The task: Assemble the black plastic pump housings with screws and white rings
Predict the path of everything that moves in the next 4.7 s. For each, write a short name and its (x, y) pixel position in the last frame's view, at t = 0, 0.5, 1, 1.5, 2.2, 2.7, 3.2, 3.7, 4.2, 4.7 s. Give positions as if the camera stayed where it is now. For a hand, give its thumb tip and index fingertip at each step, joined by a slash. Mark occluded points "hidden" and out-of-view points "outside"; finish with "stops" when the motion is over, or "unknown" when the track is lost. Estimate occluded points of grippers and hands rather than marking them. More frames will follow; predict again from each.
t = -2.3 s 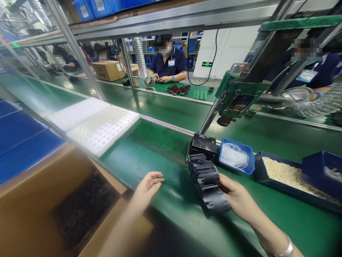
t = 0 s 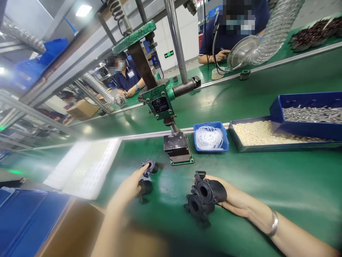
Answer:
black plastic pump housing: (150, 168) (152, 166) (139, 169) (132, 170) stops
black plastic pump housing: (144, 188) (144, 180) (135, 183) (127, 185) stops
black plastic pump housing: (210, 191) (210, 191) (210, 192) (209, 189) (209, 184) (209, 185) (191, 179) (185, 183) (184, 184) (187, 181)
black plastic pump housing: (199, 207) (199, 207) (199, 207) (198, 206) (191, 199) hidden hidden hidden (170, 199) hidden
left hand: (135, 188)/(148, 166) (136, 178)/(148, 164) (129, 180)/(138, 168) (162, 191)/(169, 182) (182, 211)/(188, 182) (206, 205)/(201, 169) (195, 184)/(190, 165) (188, 187)/(180, 169) (181, 206)/(180, 177) (193, 194)/(194, 173)
right hand: (202, 189)/(197, 184) (202, 189)/(196, 185) (202, 188)/(197, 185) (202, 189)/(196, 181) (207, 190)/(199, 182) (209, 192)/(199, 186) (216, 176)/(201, 176) (207, 182)/(198, 175) (205, 183)/(198, 179) (204, 183)/(197, 179)

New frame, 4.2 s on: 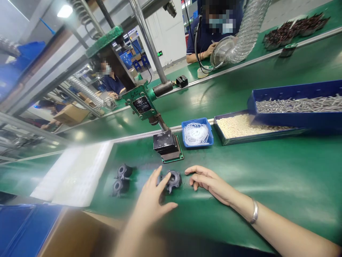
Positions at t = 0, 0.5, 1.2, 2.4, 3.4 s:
black plastic pump housing: (173, 180) (176, 176) (138, 172) (125, 173) (112, 178)
black plastic pump housing: (161, 196) hidden hidden (122, 192) (111, 194)
left hand: (171, 201)/(169, 173) (182, 188)/(182, 168) (142, 172)/(135, 163) (116, 179)/(121, 169) (105, 183)/(110, 173)
right hand: (192, 176)/(186, 173) (191, 176)/(185, 173) (189, 176)/(185, 177) (124, 198)/(121, 181) (111, 200)/(108, 184)

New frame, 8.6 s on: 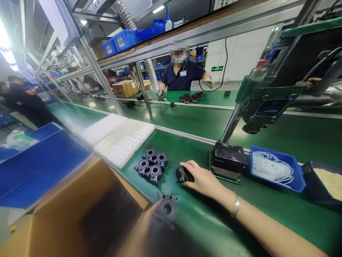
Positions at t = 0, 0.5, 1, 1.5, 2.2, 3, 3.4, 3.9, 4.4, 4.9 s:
black plastic pump housing: (184, 174) (174, 166) stops
black plastic pump housing: hidden hidden (170, 205) (173, 198) (169, 183) stops
black plastic pump housing: hidden hidden hidden (161, 230) (155, 228) (161, 222) (162, 222) (162, 219) (164, 219) (185, 221)
right hand: (187, 182)/(180, 165) (171, 172)/(173, 158) (170, 204)/(168, 187) (176, 202)/(165, 194) (175, 201)/(161, 187) (171, 198)/(161, 190) (177, 165)/(173, 155) (173, 168)/(171, 158) (173, 167)/(171, 157) (188, 232)/(179, 190)

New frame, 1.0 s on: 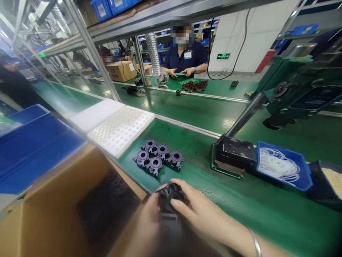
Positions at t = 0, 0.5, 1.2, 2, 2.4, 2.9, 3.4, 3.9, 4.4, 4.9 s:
black plastic pump housing: (171, 198) (174, 191) (169, 175) (168, 174) stops
black plastic pump housing: hidden (159, 220) (152, 215) (159, 209) (162, 209) (163, 206) (166, 207) (187, 210) (211, 214) (203, 189)
right hand: (175, 202)/(171, 182) (179, 198)/(168, 189) (176, 195)/(162, 181) (173, 192)/(162, 184) (181, 159)/(176, 147) (176, 161)/(173, 150) (175, 160)/(174, 149) (193, 231)/(184, 187) (211, 226)/(198, 184) (206, 197)/(195, 177)

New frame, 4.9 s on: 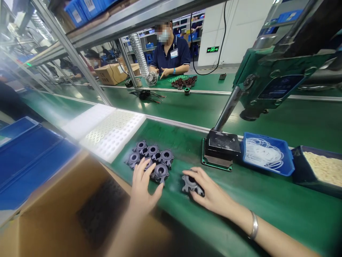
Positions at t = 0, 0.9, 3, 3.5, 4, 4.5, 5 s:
black plastic pump housing: (192, 184) (181, 164) (173, 162) stops
black plastic pump housing: hidden hidden hidden (103, 195) (147, 197) (167, 184) (166, 178)
left hand: (160, 182)/(158, 166) (166, 181)/(158, 163) (125, 187)/(123, 184) (98, 192)/(105, 190) (143, 206)/(140, 180) (170, 189)/(164, 176) (173, 184)/(168, 169)
right hand: (195, 192)/(183, 173) (177, 170)/(178, 152) unknown

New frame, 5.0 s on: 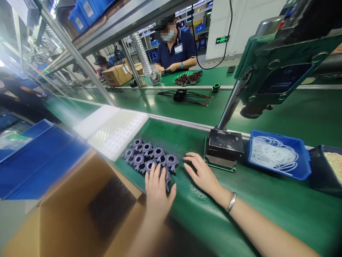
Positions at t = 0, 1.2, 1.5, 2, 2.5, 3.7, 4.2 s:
left hand: (171, 184)/(166, 169) (169, 187)/(158, 169) (169, 187)/(159, 168) (169, 187)/(159, 168) (144, 179)/(141, 165) (151, 178)/(144, 165) (147, 179)/(133, 166)
right hand: (186, 165)/(184, 160) (179, 179)/(170, 170) (179, 178)/(171, 170) (180, 178)/(171, 169) (175, 193)/(163, 185) (173, 192)/(162, 186) (172, 191)/(163, 176)

